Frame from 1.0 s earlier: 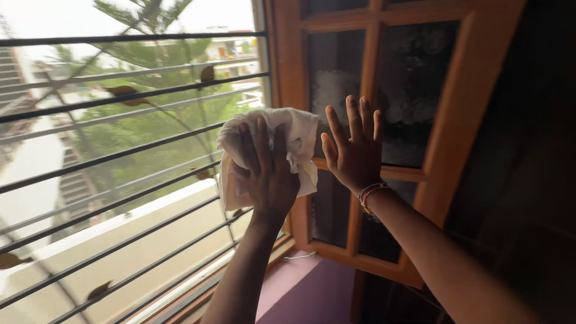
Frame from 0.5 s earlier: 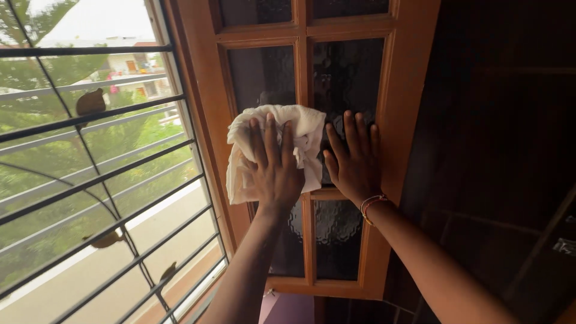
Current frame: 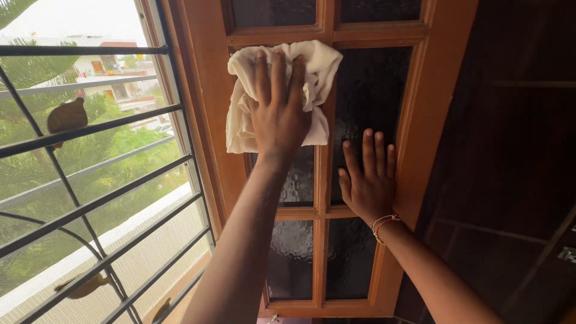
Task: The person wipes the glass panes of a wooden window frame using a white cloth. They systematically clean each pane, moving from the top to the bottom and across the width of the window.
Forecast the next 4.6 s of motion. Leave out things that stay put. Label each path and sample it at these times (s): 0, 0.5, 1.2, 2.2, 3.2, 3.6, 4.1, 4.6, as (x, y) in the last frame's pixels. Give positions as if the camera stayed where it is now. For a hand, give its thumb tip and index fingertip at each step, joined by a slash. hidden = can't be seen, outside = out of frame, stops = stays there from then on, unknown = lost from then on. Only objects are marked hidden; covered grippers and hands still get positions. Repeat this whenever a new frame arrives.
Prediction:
white cloth: (281, 95) (284, 154) (287, 164) (286, 141) (283, 126) (283, 126) (281, 162) (278, 136)
left hand: (294, 92)/(299, 57) (302, 151)/(299, 123) (303, 158)/(301, 130) (300, 135)/(305, 109) (304, 123)/(302, 89) (307, 121)/(303, 88) (299, 162)/(305, 132) (301, 134)/(303, 107)

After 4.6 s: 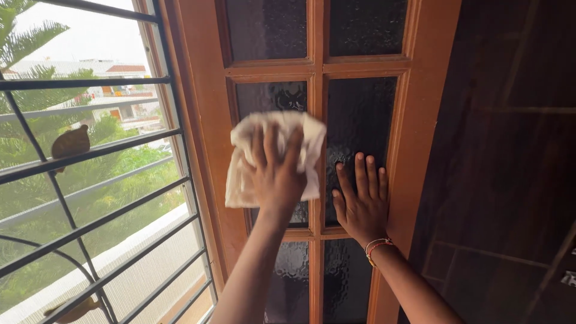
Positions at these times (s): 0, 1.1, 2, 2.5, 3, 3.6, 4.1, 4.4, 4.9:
white cloth: (275, 158) (279, 157) (273, 148) (274, 135) (281, 197) (284, 211) (276, 150) (283, 206) (282, 187)
left hand: (298, 157)/(299, 131) (300, 151)/(299, 127) (289, 146)/(296, 115) (295, 135)/(293, 103) (299, 188)/(300, 166) (299, 209)/(299, 184) (298, 145)/(293, 117) (299, 198)/(298, 171) (299, 180)/(300, 155)

